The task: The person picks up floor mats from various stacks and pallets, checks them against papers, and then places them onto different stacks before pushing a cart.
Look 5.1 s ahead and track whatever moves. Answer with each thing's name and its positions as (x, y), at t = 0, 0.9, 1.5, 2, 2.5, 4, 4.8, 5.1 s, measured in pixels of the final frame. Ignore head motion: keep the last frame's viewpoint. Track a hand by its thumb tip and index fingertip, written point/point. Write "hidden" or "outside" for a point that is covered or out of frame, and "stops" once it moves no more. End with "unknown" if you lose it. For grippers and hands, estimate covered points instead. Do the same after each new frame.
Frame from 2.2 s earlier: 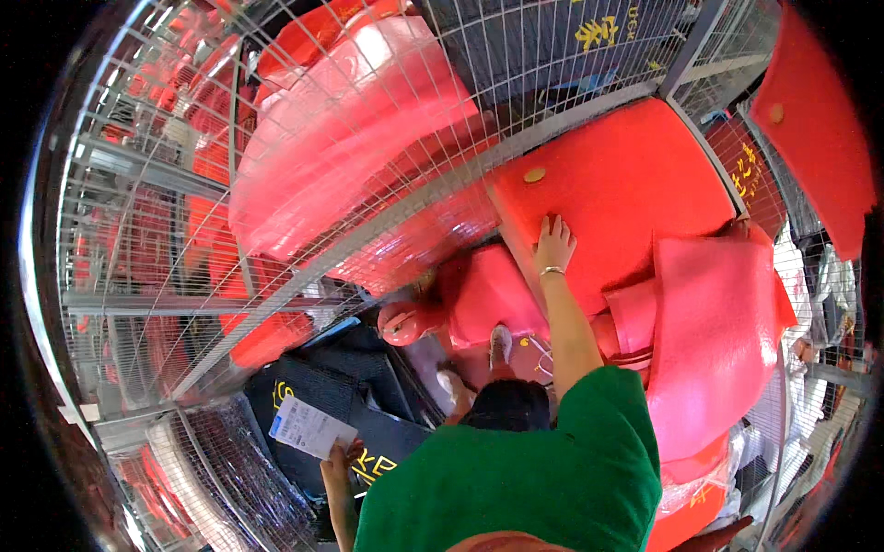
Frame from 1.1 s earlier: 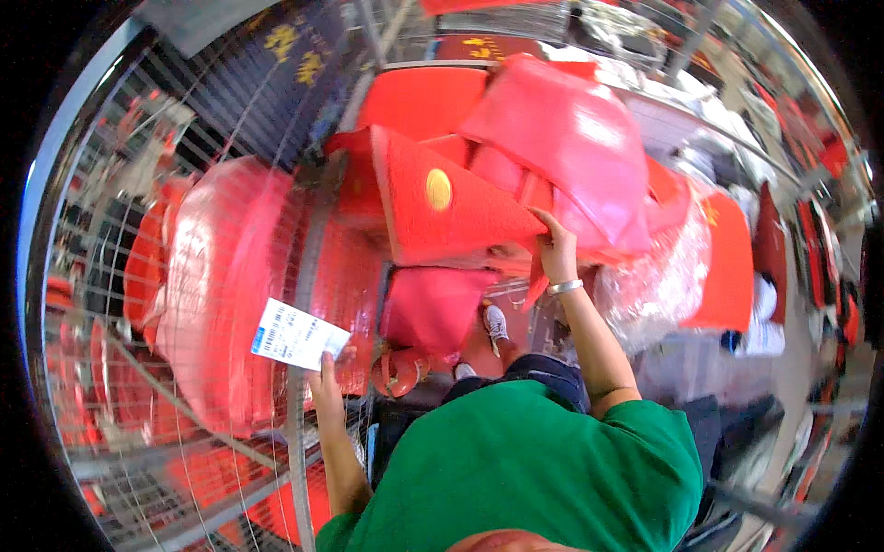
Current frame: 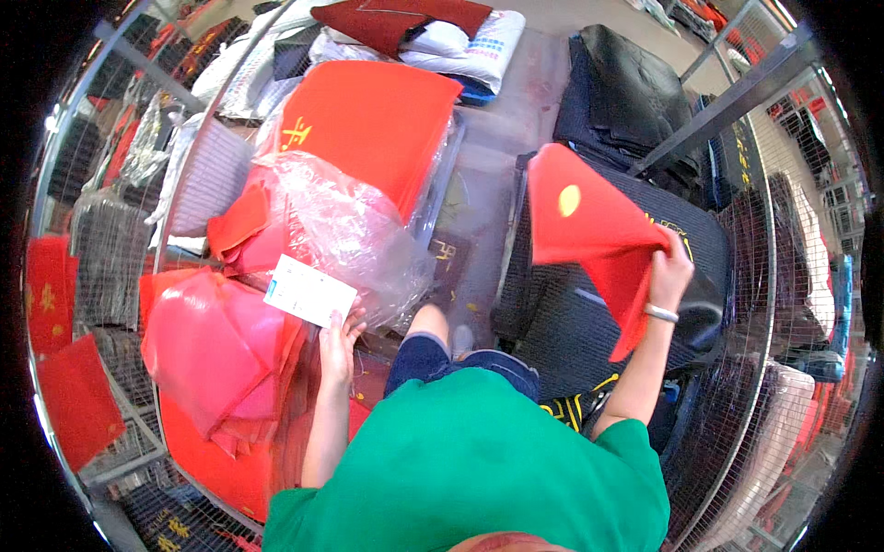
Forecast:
red floor mat: (601, 232) (675, 197) (663, 80) (665, 28) outside outside outside outside
white paper label with blue mark: (309, 291) outside (443, 43) outside outside outside outside outside
left hand: (334, 311)/(349, 300) (497, 7)/(504, 17) (437, 65)/(431, 70) outside outside outside outside outside
right hand: (662, 250)/(661, 227) (707, 135)/(710, 145) (687, 35)/(692, 44) outside outside outside outside outside

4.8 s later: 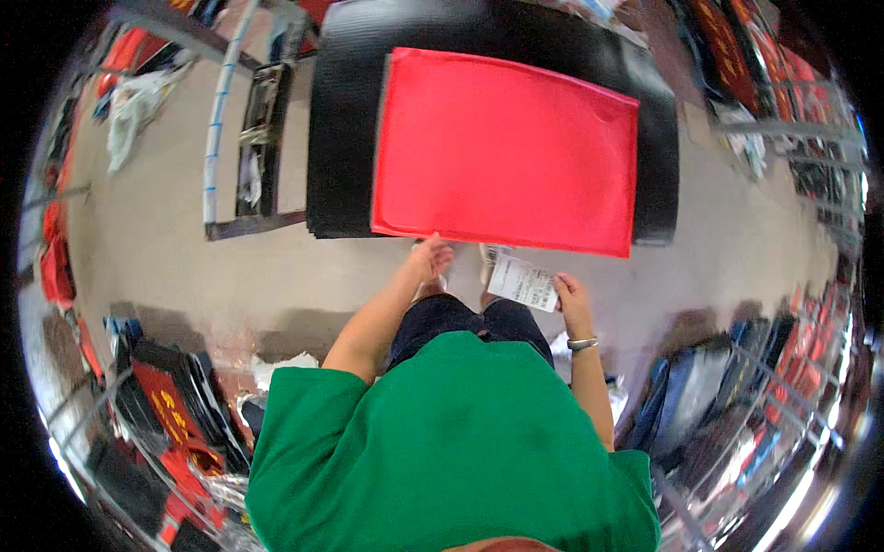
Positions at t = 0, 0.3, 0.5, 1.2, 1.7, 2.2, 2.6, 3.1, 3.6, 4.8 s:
white paper label with blue mark: (524, 282) (493, 271) (503, 225) (504, 244) (504, 244) (504, 244) (504, 244) hidden hidden hidden
platform cart with white-wrapped handle: (456, 138) (456, 138) (456, 138) (456, 138) (456, 138) (456, 138) (446, 130) (473, 126) (533, 140) (687, 192)
white paper label with orange stripe: (250, 177) (250, 177) (250, 177) (250, 177) (250, 177) (278, 167) (266, 180) (263, 154) (336, 159) (686, 249)
left hand: (436, 235)/(446, 247) (449, 197)/(460, 205) (440, 197)/(447, 203) (293, 363)/(296, 360) (217, 328)/(221, 324) (166, 172)/(173, 172) (254, 29)/(259, 29) (267, 17)/(270, 16) (342, 7)/(346, 5) (677, 91)/(677, 91)
right hand: (553, 280)/(550, 278) (512, 287)/(507, 284) (505, 245)/(501, 243) (279, 236)/(282, 231) (234, 195)/(255, 186) (291, 192)/(293, 196) (244, 195)/(248, 200) (243, 174)/(241, 177) (309, 169)/(300, 174) (671, 261)/(663, 268)

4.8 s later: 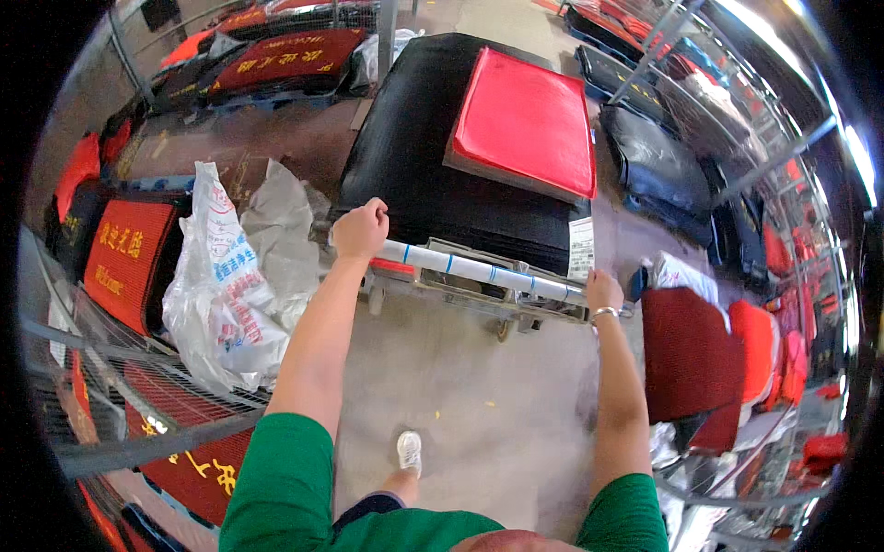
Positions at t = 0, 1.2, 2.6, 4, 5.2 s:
platform cart with white-wrapped handle: (470, 159) (509, 56) (526, 11) outside outside
white paper label with orange stripe: (581, 248) (579, 64) (569, 4) outside outside
left hand: (381, 218)/(381, 217) (481, 34)/(479, 36) outside outside outside
right hand: (591, 273)/(594, 279) (584, 72)/(586, 79) (569, 8)/(570, 10) outside outside

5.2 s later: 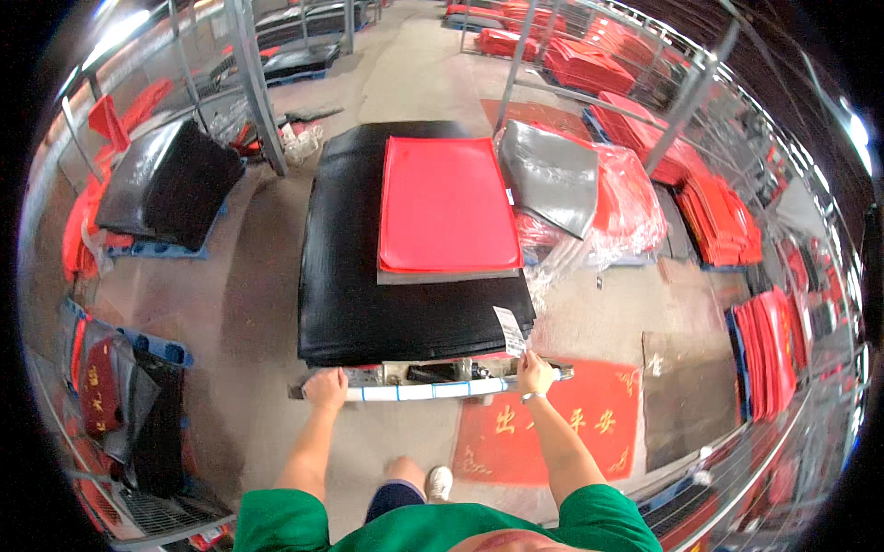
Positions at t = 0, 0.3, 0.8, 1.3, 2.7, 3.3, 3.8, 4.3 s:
platform cart with white-wrapped handle: (412, 248) (404, 164) (411, 87) (407, 54) (429, 16) (422, 8) (423, 3) outside
white paper label with orange stripe: (510, 331) (499, 234) (460, 128) (446, 79) (466, 29) (443, 22) (441, 12) (436, 5)
left hand: (342, 369)/(337, 378) (349, 257)/(346, 265) (352, 137)/(348, 144) (368, 82)/(364, 87) (420, 28)/(418, 30) (409, 17)/(407, 19) (409, 9)/(407, 11) (405, 5)/(404, 7)
right hand: (524, 356)/(528, 360) (510, 255)/(514, 260) (471, 138)/(473, 141) (456, 83)/(458, 85) (467, 32)/(469, 35) (450, 21)/(451, 23) (447, 11)/(448, 13) (440, 6)/(441, 7)

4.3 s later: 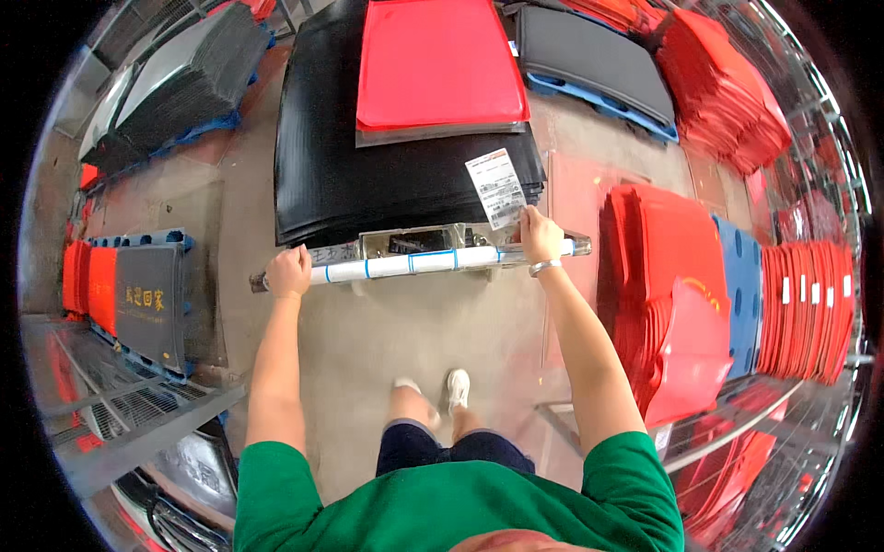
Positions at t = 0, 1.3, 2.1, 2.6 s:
platform cart with white-wrapped handle: (407, 131) outside outside outside
white paper label with orange stripe: (496, 188) outside outside outside
left hand: (304, 253)/(300, 265) outside outside outside
right hand: (522, 217)/(527, 225) outside outside outside

